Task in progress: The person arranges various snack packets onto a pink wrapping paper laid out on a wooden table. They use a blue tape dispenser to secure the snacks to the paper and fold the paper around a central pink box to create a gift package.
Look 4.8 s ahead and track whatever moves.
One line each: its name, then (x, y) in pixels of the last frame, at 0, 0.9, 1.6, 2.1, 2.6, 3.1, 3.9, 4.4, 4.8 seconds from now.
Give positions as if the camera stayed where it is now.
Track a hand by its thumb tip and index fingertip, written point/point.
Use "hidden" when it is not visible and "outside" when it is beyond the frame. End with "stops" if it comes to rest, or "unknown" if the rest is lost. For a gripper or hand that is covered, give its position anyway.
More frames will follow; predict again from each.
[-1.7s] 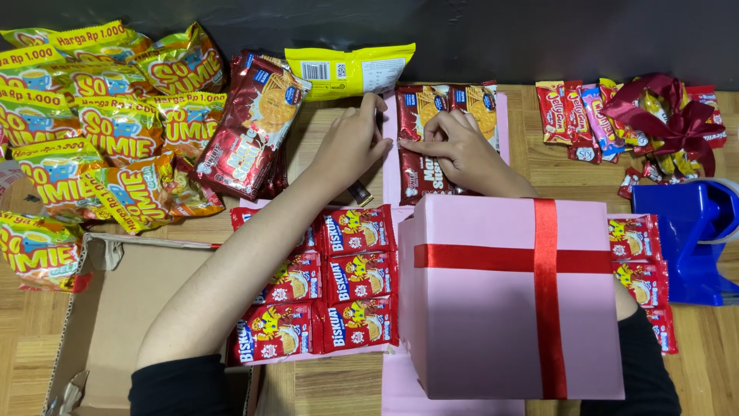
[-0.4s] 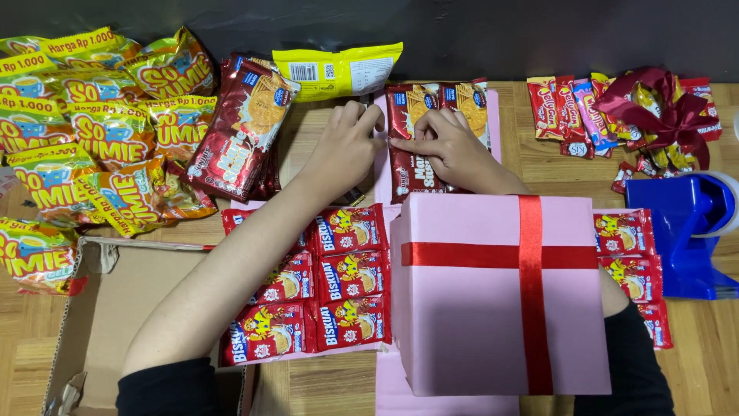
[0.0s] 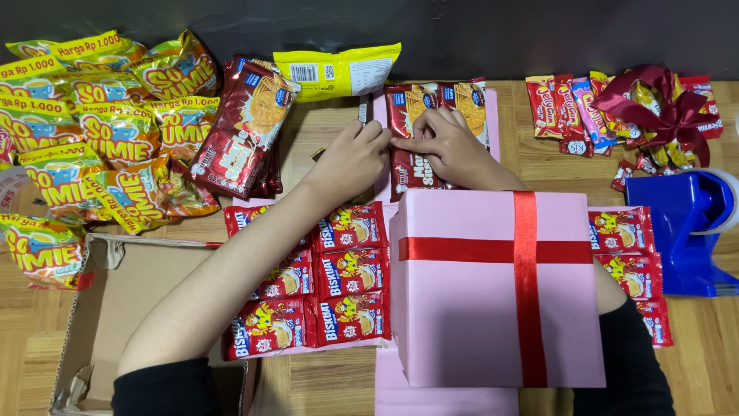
left hand: (383, 153)/(378, 155) (368, 154)/(383, 139) (370, 158)/(385, 138) (371, 158)/(385, 136) (371, 158)/(386, 137) (362, 161)/(376, 147) (365, 164)/(366, 156) (367, 167)/(368, 169) (361, 165)/(367, 164)
right hand: (423, 139)/(397, 146) (424, 140)/(397, 146) (423, 139)/(396, 144) (423, 139)/(397, 144) (424, 139)/(397, 145) (424, 137)/(396, 142) (495, 115)/(461, 105) (479, 144)/(447, 131) (523, 155)/(498, 127)

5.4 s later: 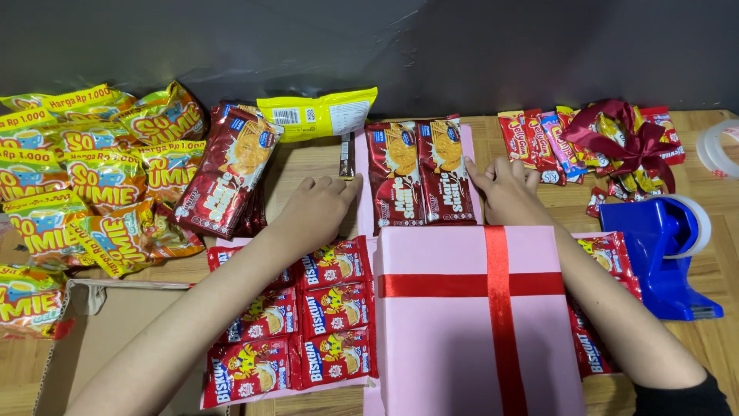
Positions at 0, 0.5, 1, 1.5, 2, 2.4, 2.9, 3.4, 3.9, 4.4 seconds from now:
dark red Marie Susu biscuit packet: (227, 171) (227, 171) (227, 171) (227, 171) (243, 140) (244, 142) (231, 180) outside outside outside
left hand: (328, 210)/(356, 177) (340, 208)/(361, 177) (348, 198)/(364, 182) (351, 200)/(352, 189) (269, 168)/(239, 128) (271, 167)/(250, 126) (235, 196)/(211, 160) outside/(261, 398) outside outside
right hand: (492, 194)/(466, 162) (492, 199)/(470, 150) (491, 209)/(470, 165) (511, 198)/(496, 181) (472, 412)/(434, 388) outside outside outside outside outside/(409, 415)

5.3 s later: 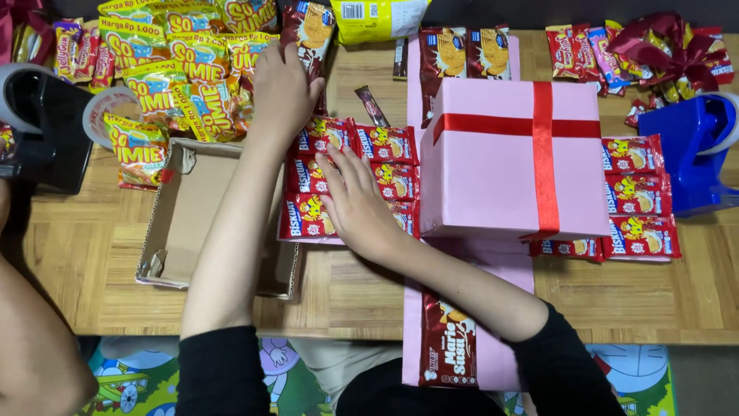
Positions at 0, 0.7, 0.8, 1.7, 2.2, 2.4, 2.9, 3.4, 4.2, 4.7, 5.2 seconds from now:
dark red Marie Susu biscuit packet: (448, 324) (448, 324) (448, 324) (447, 301) (432, 294) (435, 296) (443, 295) (451, 290) (468, 292) stops
dark red Marie Susu biscuit packet: (307, 49) (264, 108) (291, 186) (502, 299) (494, 304) (516, 306) (500, 303) (504, 306) (512, 318) stops
left hand: (319, 79)/(291, 48) (274, 142)/(253, 108) (296, 219)/(278, 175) (469, 343)/(466, 272) (444, 344)/(445, 266) (441, 348)/(445, 267) (450, 345)/(457, 264) (491, 329)/(505, 287) (650, 224)/(673, 201) (664, 214)/(693, 193) (657, 211)/(690, 191)
right hand: (321, 198)/(322, 155) (369, 278)/(347, 253) (391, 292)/(375, 264) (529, 293)/(508, 284) (515, 323)/(482, 299) (518, 333)/(505, 293) (484, 291)/(491, 253) (525, 273)/(525, 253) (720, 172)/outside (735, 186)/outside (721, 203)/outside

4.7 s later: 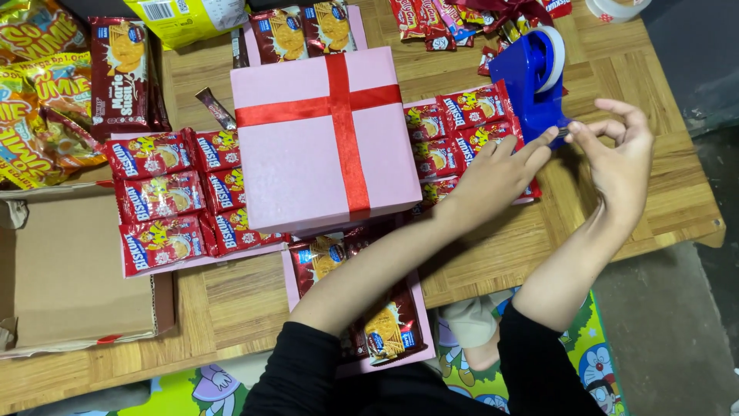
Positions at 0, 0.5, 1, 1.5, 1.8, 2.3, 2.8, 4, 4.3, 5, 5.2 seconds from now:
dark red Marie Susu biscuit packet: (327, 283) (327, 283) (327, 283) (327, 283) (326, 312) (326, 305) (329, 302) (337, 299) stops
dark red Marie Susu biscuit packet: (389, 306) (389, 306) (389, 306) (389, 306) (389, 306) (383, 297) (386, 295) (389, 291) stops
left hand: (526, 167)/(543, 142) (521, 164)/(540, 140) (526, 168)/(541, 149) (434, 247)/(435, 237) (330, 283)/(334, 264) (337, 288)/(337, 263) (344, 274)/(341, 268) (349, 280)/(338, 275) (351, 302)/(337, 260) (349, 290)/(343, 260) (351, 281)/(341, 278)
right hand: (576, 127)/(602, 101) (570, 145)/(584, 119) (571, 160)/(586, 122) (506, 226)/(507, 196) (427, 274)/(423, 259) (371, 269)/(351, 263) (392, 265)/(368, 256) (369, 276)/(374, 270) (386, 270)/(380, 261) (377, 285)/(376, 278) (376, 284)/(377, 278)

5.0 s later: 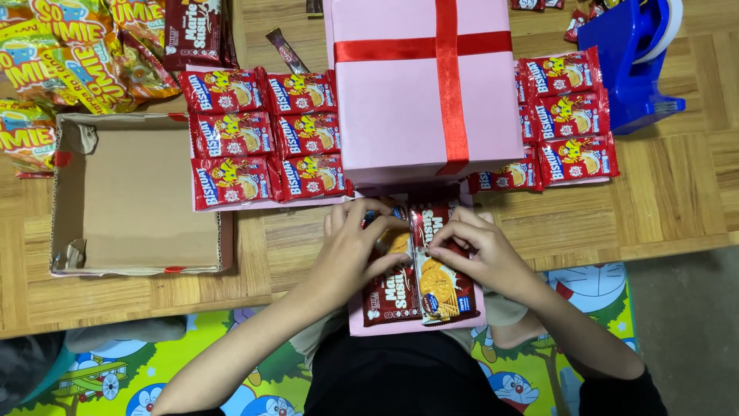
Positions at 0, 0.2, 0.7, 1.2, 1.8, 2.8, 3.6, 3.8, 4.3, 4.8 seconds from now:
dark red Marie Susu biscuit packet: (389, 263) (392, 262) (392, 264) (392, 265) (393, 265) (402, 274) stops
dark red Marie Susu biscuit packet: (443, 261) (447, 261) (446, 260) (445, 260) (448, 265) (451, 284) stops
left hand: (406, 258)/(402, 226) (409, 249)/(398, 244) (409, 241)/(392, 241) (411, 244)/(396, 231) (407, 250)/(391, 227) (490, 242)/(489, 237) (536, 267)/(525, 265) (588, 226)/(587, 216) (611, 185)/(604, 166) (598, 166)/(601, 149)
right hand: (432, 256)/(431, 248) (429, 255)/(431, 249) (422, 243)/(432, 240) (423, 246)/(434, 245) (428, 250)/(435, 240) (478, 212)/(478, 196) (706, 82)/(689, 85) (709, 98)/(699, 90) (664, 102)/(680, 84) (670, 121)/(700, 100)

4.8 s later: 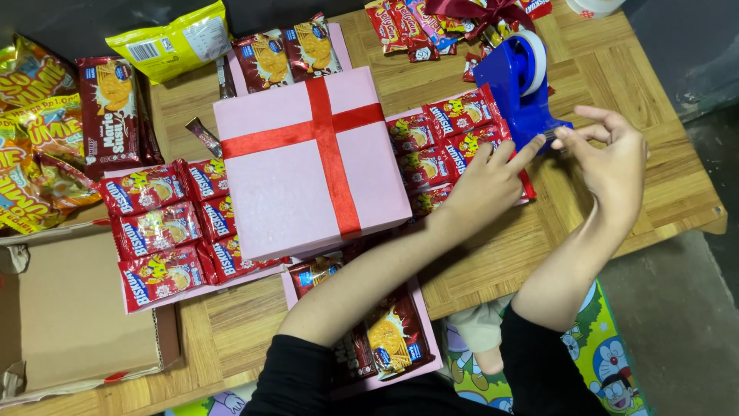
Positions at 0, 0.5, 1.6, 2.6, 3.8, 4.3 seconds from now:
left hand: (515, 180)/(515, 164) (513, 180)/(515, 164) (368, 297)/(369, 271) (396, 317)/(392, 267) (395, 315)/(394, 282) (394, 315)/(393, 281)
right hand: (561, 132)/(581, 110) (559, 146)/(570, 123) (449, 244)/(435, 212) (411, 266)/(417, 253) (432, 293)/(414, 275) (432, 293)/(415, 276)

